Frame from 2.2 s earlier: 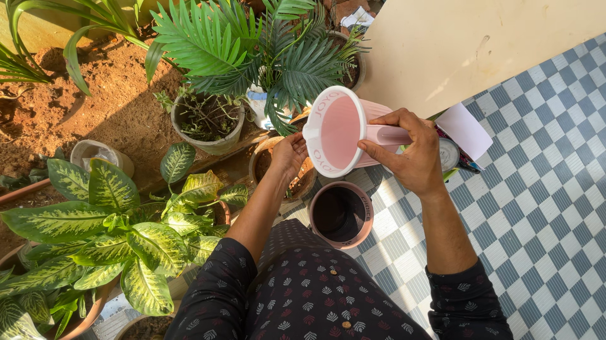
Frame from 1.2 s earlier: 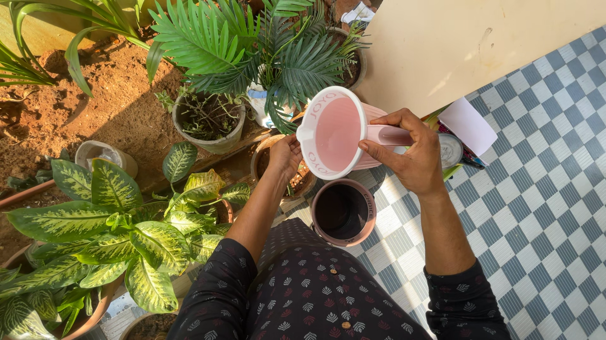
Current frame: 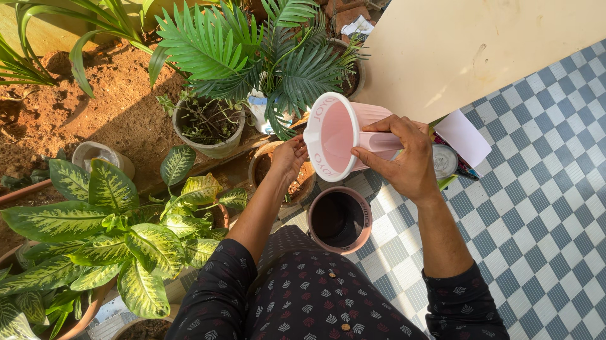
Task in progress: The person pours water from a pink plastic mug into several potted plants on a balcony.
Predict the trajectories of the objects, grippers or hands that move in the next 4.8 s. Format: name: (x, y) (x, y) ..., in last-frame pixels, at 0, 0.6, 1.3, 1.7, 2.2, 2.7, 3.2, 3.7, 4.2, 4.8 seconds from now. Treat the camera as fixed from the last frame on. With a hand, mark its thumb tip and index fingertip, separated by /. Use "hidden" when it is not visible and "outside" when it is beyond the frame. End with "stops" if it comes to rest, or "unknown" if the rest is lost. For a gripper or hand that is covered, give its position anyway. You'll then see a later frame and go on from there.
pink plastic mug with white rim: (347, 136) (350, 138) (341, 140) (332, 142) (332, 142) (331, 136) (332, 136) (334, 137) (333, 139) (329, 140)
left hand: (294, 139)/(304, 136) (295, 136)/(305, 134) (290, 135)/(299, 132) (280, 136)/(289, 132) (276, 139)/(285, 135) (276, 134)/(285, 129) (278, 133)/(288, 127) (278, 133)/(288, 128) (278, 139)/(288, 134) (280, 142)/(288, 141)
right hand: (353, 154)/(367, 133) (354, 157)/(370, 135) (345, 158)/(362, 137) (347, 154)/(362, 134) (345, 156)/(360, 135) (343, 155)/(357, 132) (338, 158)/(352, 134) (336, 158)/(350, 135) (338, 159)/(352, 136) (343, 156)/(358, 134)

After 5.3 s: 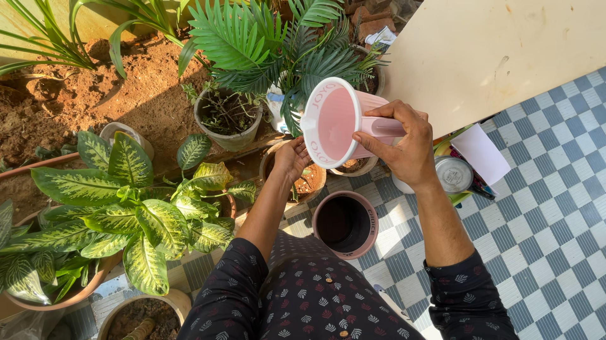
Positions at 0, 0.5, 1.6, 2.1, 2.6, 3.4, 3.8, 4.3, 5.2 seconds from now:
pink plastic mug with white rim: (344, 122) (345, 124) (341, 126) (341, 125) (345, 127) (346, 130) (342, 133) (348, 133) (350, 131)
right hand: (355, 138)/(371, 119) (349, 143)/(364, 121) (354, 137)/(368, 120) (353, 137)/(367, 121) (348, 145)/(364, 127) (360, 142)/(373, 127) (379, 139)/(389, 128) (357, 154)/(372, 137) (352, 154)/(365, 136)

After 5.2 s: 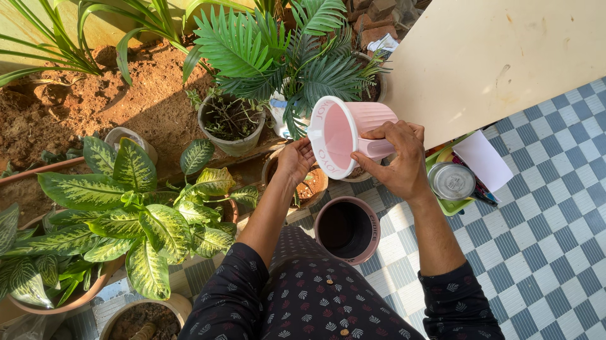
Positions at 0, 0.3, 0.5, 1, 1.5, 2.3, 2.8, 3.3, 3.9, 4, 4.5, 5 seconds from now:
right hand: (353, 157)/(366, 139) (353, 158)/(365, 141) (355, 156)/(368, 139) (363, 150)/(378, 135) (372, 144)/(389, 130) (358, 150)/(372, 133) (356, 151)/(370, 133) (354, 150)/(368, 132) (352, 151)/(366, 132) (353, 151)/(367, 131) (363, 145)/(379, 128) (361, 145)/(378, 129)

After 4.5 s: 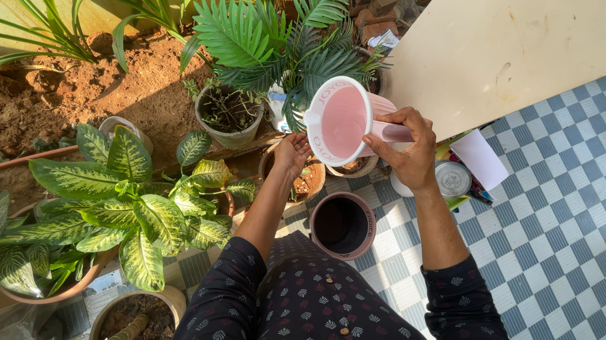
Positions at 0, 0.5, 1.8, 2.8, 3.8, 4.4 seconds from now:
right hand: (366, 141)/(382, 125) (363, 141)/(381, 125) (359, 144)/(375, 124) (385, 135)/(399, 126) (355, 157)/(369, 140) (356, 154)/(372, 139)

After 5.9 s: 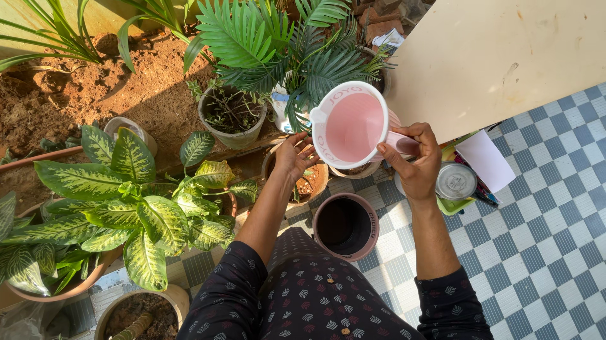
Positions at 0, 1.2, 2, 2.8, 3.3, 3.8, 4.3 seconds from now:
right hand: (380, 146)/(397, 136) (372, 145)/(389, 135) (364, 148)/(381, 136) (355, 154)/(371, 137) (355, 154)/(370, 137) (355, 153)/(371, 138) (370, 142)/(387, 131)

